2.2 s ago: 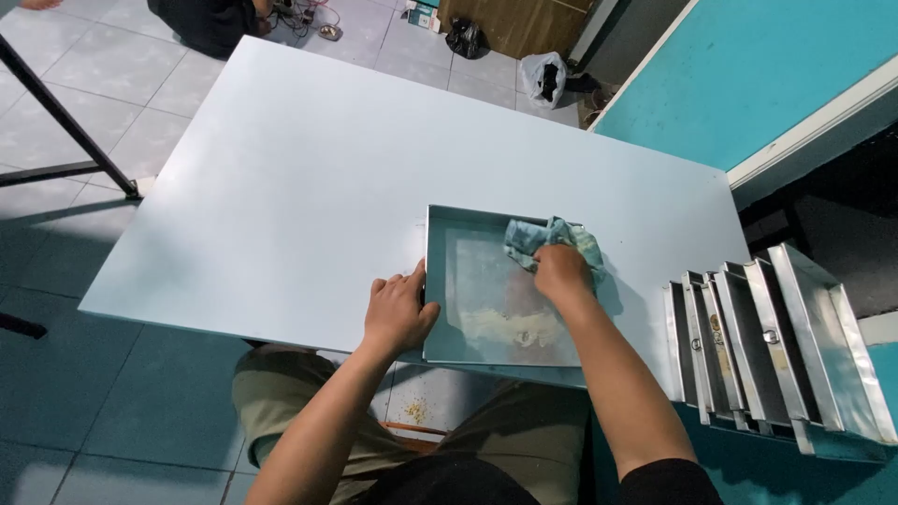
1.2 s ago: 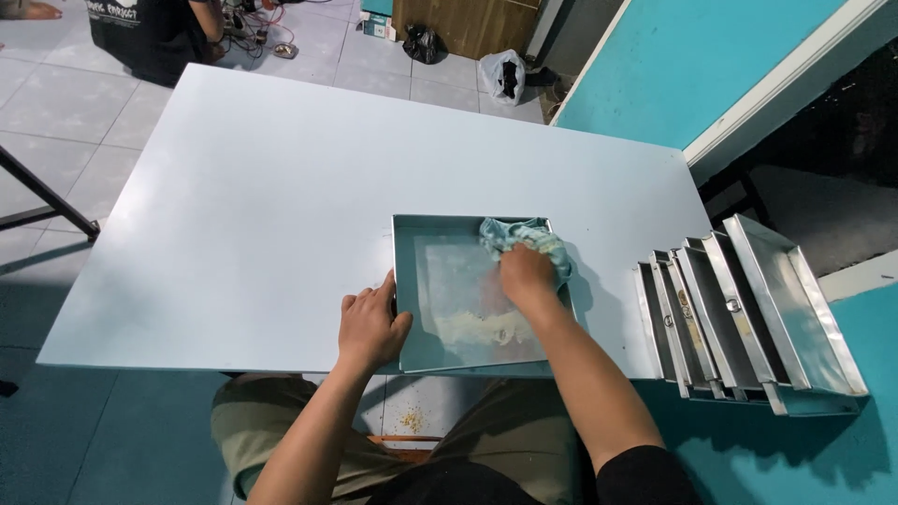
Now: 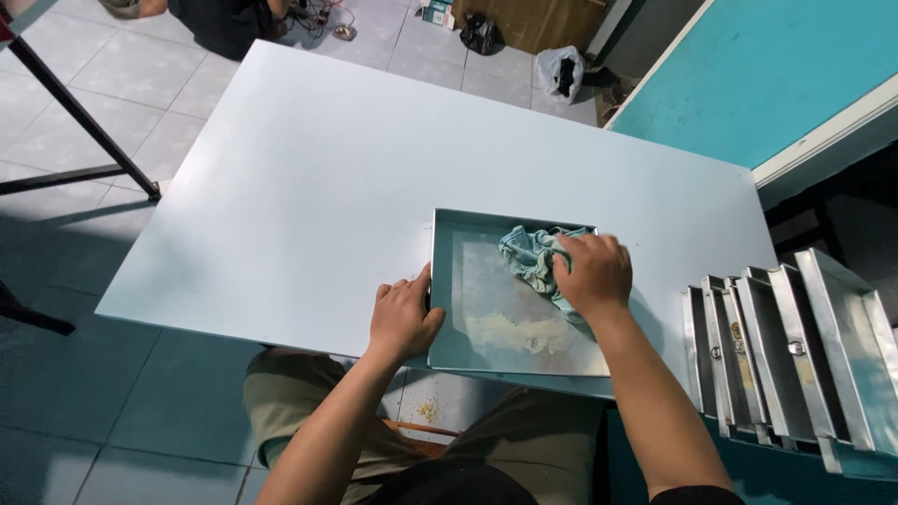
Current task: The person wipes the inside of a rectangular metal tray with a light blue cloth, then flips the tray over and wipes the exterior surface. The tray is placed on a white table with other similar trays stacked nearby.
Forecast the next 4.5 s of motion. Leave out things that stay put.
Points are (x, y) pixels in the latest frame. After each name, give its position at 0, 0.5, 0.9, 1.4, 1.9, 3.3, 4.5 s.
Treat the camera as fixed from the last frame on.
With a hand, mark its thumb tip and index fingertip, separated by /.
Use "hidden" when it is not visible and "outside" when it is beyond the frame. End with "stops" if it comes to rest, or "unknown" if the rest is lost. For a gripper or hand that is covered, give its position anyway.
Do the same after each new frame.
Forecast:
light blue cloth: (547, 261) (536, 258) (495, 262) (494, 260) (490, 270) (545, 266) (556, 272)
right hand: (558, 259)/(560, 239) (501, 279)/(497, 262) (459, 295)/(443, 276) (459, 296)/(444, 268) (454, 310)/(447, 302) (512, 287)/(503, 281) (532, 310)/(522, 308)

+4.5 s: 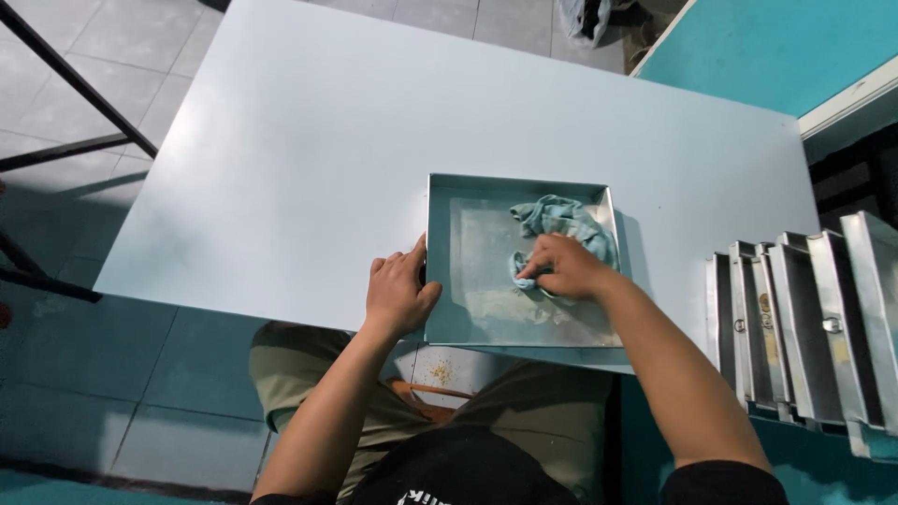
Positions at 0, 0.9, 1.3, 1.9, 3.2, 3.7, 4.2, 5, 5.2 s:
light blue cloth: (564, 238) (552, 243) (501, 242) (480, 230) (552, 218) (559, 219) (558, 217) (568, 237) (567, 238)
right hand: (538, 280)/(527, 277) (544, 290)/(539, 264) (504, 278)/(491, 262) (484, 262)/(476, 248) (544, 246)/(543, 229) (551, 243)/(551, 226) (548, 241)/(549, 226) (560, 262)/(558, 251) (555, 261)/(551, 250)

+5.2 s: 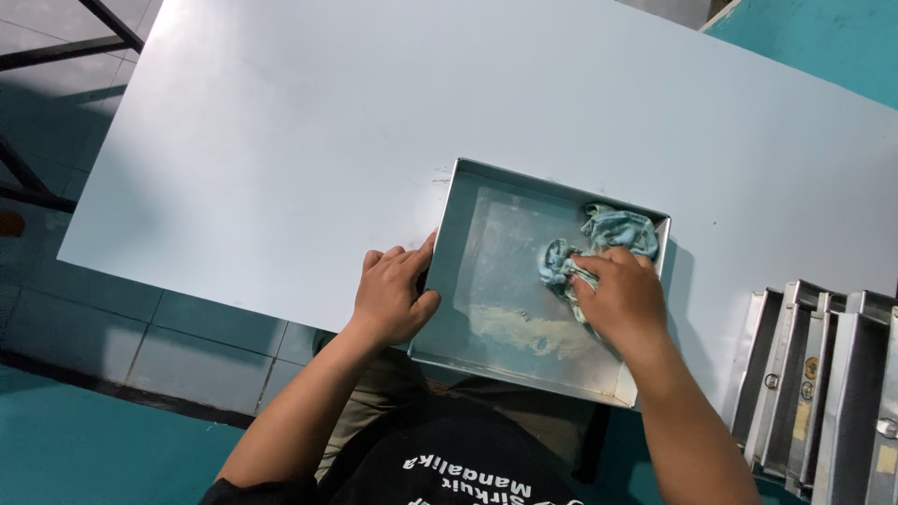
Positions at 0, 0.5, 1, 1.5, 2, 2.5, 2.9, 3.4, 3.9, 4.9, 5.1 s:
light blue cloth: (598, 255) (514, 235) (600, 233) (529, 227) (607, 243) (530, 242) (559, 257) (576, 258) (521, 261) (552, 264) (514, 258)
right hand: (578, 281)/(577, 264) (461, 271)/(454, 255) (587, 254)/(587, 236) (459, 248)/(454, 228) (589, 253)/(593, 239) (462, 280)/(454, 268) (518, 296)/(505, 280) (538, 304)/(525, 290) (483, 330)/(471, 318) (518, 329)/(503, 319) (469, 325)/(457, 315)

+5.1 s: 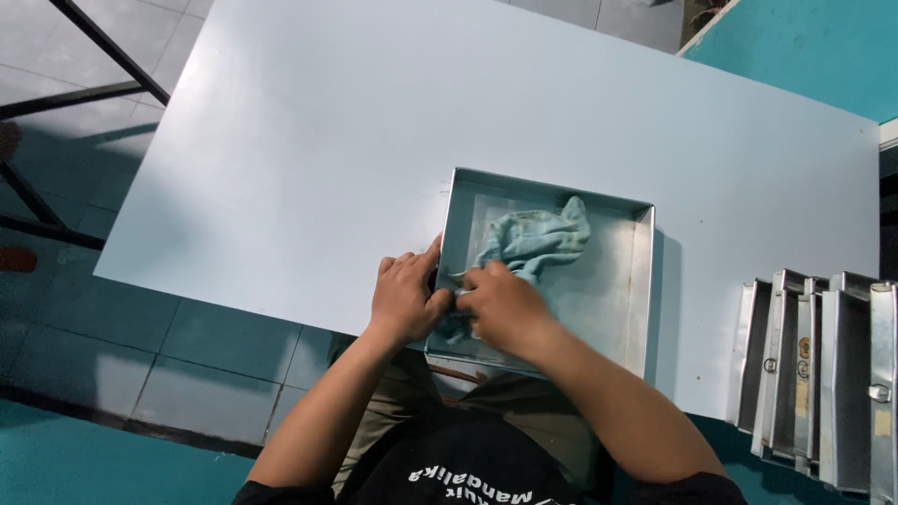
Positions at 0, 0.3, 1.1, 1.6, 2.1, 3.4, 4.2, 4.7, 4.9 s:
light blue cloth: (519, 258) (535, 265) (569, 269) (567, 268) (510, 257) (537, 256) (534, 238) (570, 249) (583, 230)
right hand: (479, 323)/(468, 314) (523, 337)/(493, 328) (562, 335)/(541, 330) (560, 334)/(539, 330) (476, 331)/(462, 323) (501, 325)/(475, 309) (475, 258)/(467, 244) (559, 281)/(555, 259) (559, 230)/(558, 222)

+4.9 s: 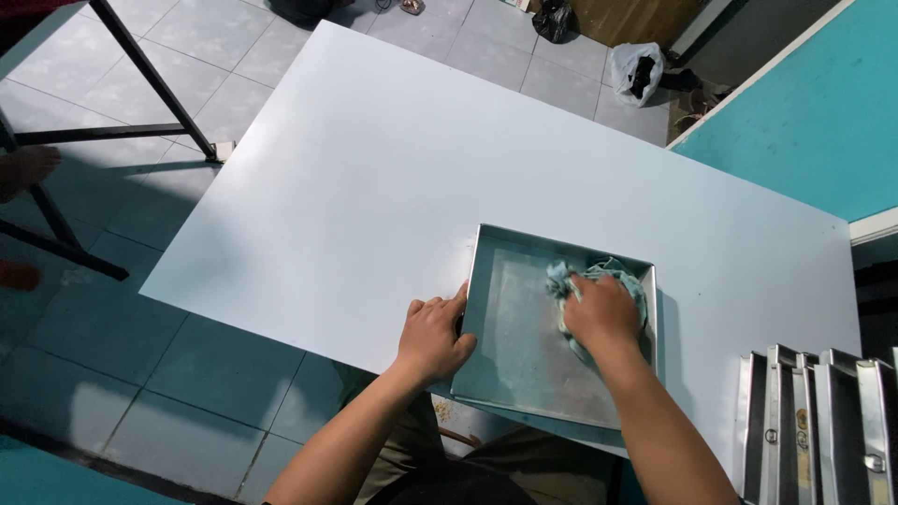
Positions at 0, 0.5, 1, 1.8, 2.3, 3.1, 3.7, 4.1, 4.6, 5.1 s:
light blue cloth: (598, 295) (556, 267) (544, 291) (550, 279) (551, 290) (594, 284) (606, 284) (601, 284) (560, 277) (611, 284)
right hand: (576, 292)/(573, 285) (491, 259)/(487, 255) (482, 339)/(480, 325) (488, 280)/(482, 273) (483, 314)/(486, 307) (580, 284)/(577, 278) (593, 285)/(597, 278) (569, 282)/(570, 273) (494, 265)/(493, 257) (595, 280)/(597, 279)

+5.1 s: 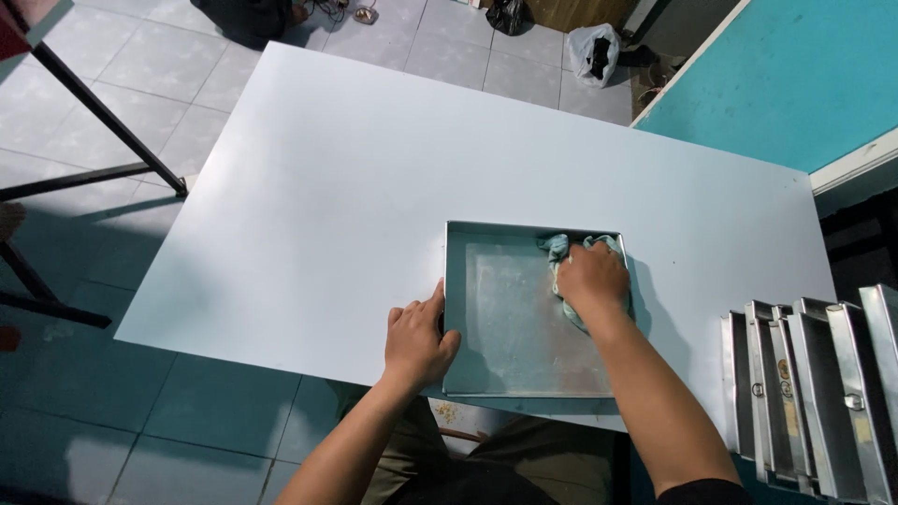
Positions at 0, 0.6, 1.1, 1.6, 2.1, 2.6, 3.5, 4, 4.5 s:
light blue cloth: (586, 264) (536, 261) (530, 281) (526, 260) (585, 265) (552, 274) (583, 294) (568, 315) (566, 308)
right hand: (570, 262)/(573, 261) (461, 253)/(462, 260) (463, 307)/(470, 304) (465, 255)/(465, 256) (552, 260)/(561, 259) (520, 299)/(506, 267) (572, 299)/(584, 292) (535, 342)/(527, 332) (518, 321)/(509, 310)

